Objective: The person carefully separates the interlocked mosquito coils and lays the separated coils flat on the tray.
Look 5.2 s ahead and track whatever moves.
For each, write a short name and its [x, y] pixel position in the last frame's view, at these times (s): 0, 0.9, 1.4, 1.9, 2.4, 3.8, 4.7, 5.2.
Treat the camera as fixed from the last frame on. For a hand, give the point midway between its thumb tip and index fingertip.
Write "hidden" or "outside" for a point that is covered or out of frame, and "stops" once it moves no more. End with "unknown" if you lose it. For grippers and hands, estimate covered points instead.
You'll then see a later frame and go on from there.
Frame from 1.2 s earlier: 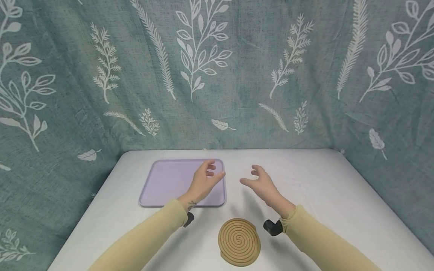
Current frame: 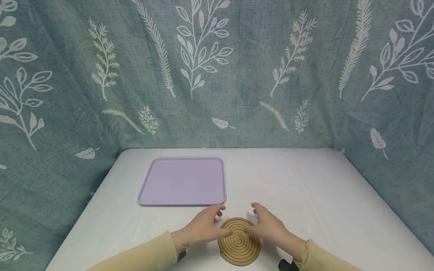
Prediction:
tan spiral mosquito coil: [239, 241] [238, 241] [238, 240] [237, 238] [235, 231] [228, 171] [228, 158] [225, 158]
tan spiral mosquito coil: [239, 242] [239, 242] [239, 241] [237, 238] [235, 231] [229, 172] [229, 159] [226, 158]
left hand: [234, 216] [231, 236] [232, 236] [231, 234] [231, 227] [225, 169] [226, 156] [226, 153]
right hand: [252, 214] [249, 229] [248, 230] [246, 225] [244, 219] [240, 168] [240, 155] [236, 155]

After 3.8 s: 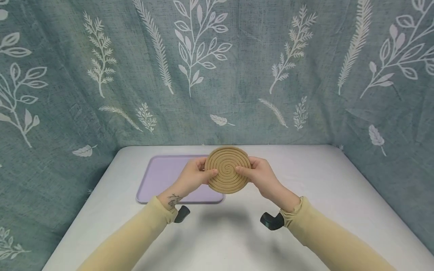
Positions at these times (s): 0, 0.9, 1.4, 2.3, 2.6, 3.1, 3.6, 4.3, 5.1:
tan spiral mosquito coil: [227, 169] [227, 156] [224, 155] [222, 160] [222, 161] [219, 163] [222, 166] stops
tan spiral mosquito coil: [228, 169] [228, 156] [225, 155] [224, 160] [225, 162] [230, 165] [230, 167] [231, 167] [234, 166]
left hand: [224, 167] [225, 153] [225, 150] [222, 152] [224, 152] [228, 154] [229, 159] stops
right hand: [239, 166] [239, 153] [235, 152] [233, 156] [232, 156] [229, 149] [227, 155] [237, 159] [237, 158]

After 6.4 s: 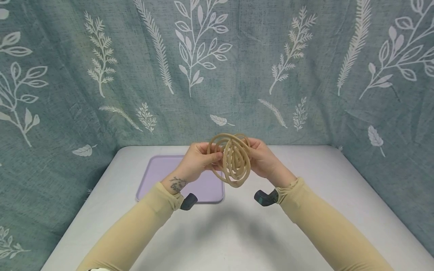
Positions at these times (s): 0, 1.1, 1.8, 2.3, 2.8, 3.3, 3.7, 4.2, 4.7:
tan spiral mosquito coil: [227, 159] [226, 157] [226, 152] [225, 155] [224, 155] [225, 159] [223, 152] [218, 148] [218, 151]
left hand: [228, 153] [225, 153] [225, 150] [225, 153] [224, 151] [225, 151] [223, 147] [217, 146] [217, 149]
right hand: [242, 147] [244, 150] [246, 142] [246, 148] [244, 149] [243, 147] [246, 139] [250, 147] [251, 151]

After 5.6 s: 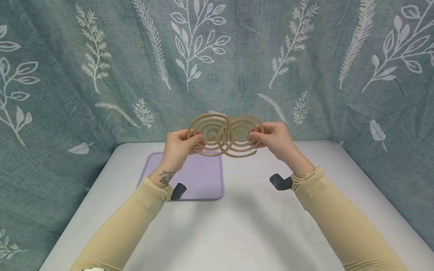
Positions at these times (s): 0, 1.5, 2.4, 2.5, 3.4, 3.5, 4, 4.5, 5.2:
tan spiral mosquito coil: [210, 135] [140, 133] [161, 172] [161, 178] stops
tan spiral mosquito coil: [241, 136] [302, 127] [300, 132] [300, 133] [299, 133] [298, 132] [261, 130] [204, 152] [198, 180]
left hand: [209, 135] [141, 137] [163, 169] [163, 173] [160, 178] [160, 177] [160, 165] [173, 174] [178, 180]
right hand: [253, 136] [317, 134] [317, 138] [315, 139] [310, 137] [310, 137] [274, 134] [219, 151] [204, 181]

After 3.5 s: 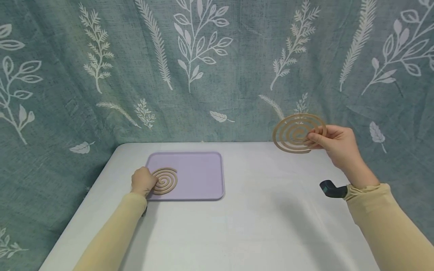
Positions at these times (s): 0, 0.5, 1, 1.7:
tan spiral mosquito coil: [299, 133] [263, 130] [206, 152] [199, 180]
left hand: [160, 177] [161, 165] [174, 175] [179, 181]
right hand: [311, 137] [276, 135] [221, 151] [205, 181]

